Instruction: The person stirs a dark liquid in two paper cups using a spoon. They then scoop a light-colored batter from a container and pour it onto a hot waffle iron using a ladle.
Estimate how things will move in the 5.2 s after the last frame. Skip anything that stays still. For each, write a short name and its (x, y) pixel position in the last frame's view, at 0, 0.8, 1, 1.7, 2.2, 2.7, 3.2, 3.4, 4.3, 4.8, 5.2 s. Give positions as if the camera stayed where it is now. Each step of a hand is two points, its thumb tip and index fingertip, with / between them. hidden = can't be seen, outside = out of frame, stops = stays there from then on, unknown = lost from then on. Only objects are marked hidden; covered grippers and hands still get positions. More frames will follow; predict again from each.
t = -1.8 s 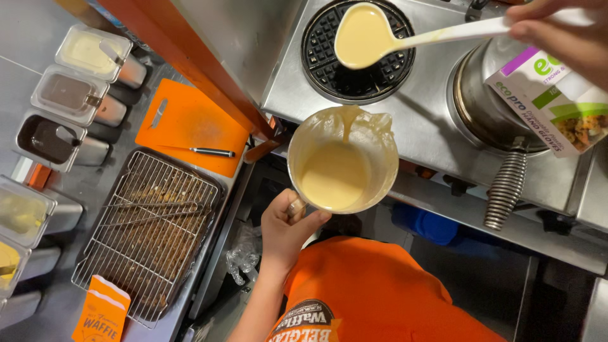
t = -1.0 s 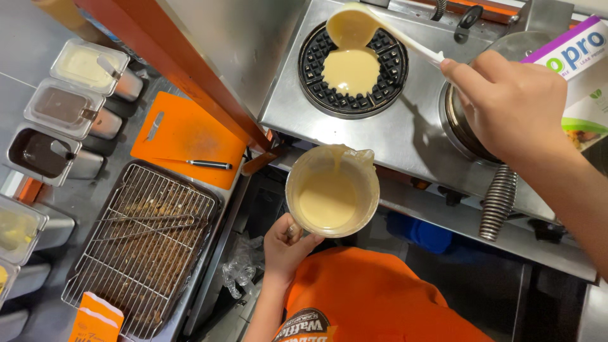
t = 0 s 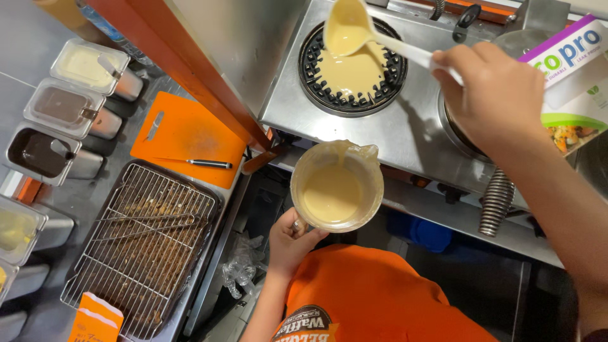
white plastic ladle: (371, 33) (364, 15) (351, 14) (367, 73) (399, 49) (423, 55) (429, 64) (376, 82) (361, 39) (344, 25) (388, 19)
clear plastic batter jug: (336, 187) (334, 189) (334, 188) (338, 191) (339, 193) (341, 198) (342, 197) (341, 196) (344, 194) stops
right hand: (437, 74)/(442, 68) (428, 65)/(428, 62) (417, 66)/(421, 65) (442, 99)/(448, 90) (463, 86)/(469, 80) (490, 92)/(498, 83) (492, 109)/(495, 100) (455, 134)/(456, 111) (417, 68)/(425, 62) (399, 66)/(407, 60) (438, 58)/(442, 60)

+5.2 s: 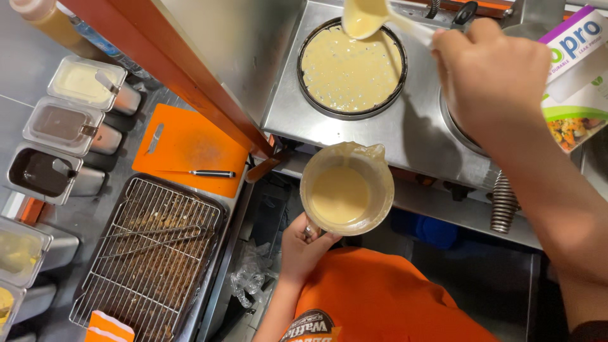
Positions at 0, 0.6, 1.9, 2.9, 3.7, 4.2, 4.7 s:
white plastic ladle: (386, 16) (383, 14) (357, 72) (397, 70) (408, 79) (402, 24) (415, 81)
right hand: (437, 53)/(441, 55) (432, 48)/(439, 52) (433, 120)/(432, 110) (461, 135)/(459, 116) (479, 144)/(482, 127) (451, 69)/(463, 77) (485, 146)/(490, 132)

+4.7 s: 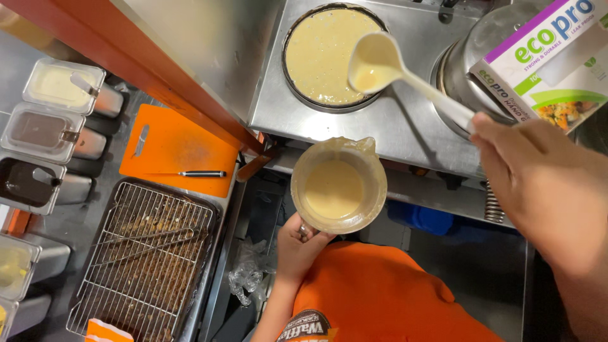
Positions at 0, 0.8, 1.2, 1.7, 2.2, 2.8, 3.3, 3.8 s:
white plastic ladle: (403, 73) (351, 2) outside outside outside outside (416, 19) (413, 58)
right hand: (477, 137)/(481, 122) (414, 43)/(414, 37) (405, 46)/(396, 38) (431, 43)/(423, 34) (470, 60)/(471, 52) (485, 62)/(483, 52) (497, 99)/(495, 80) (507, 148)/(506, 129)

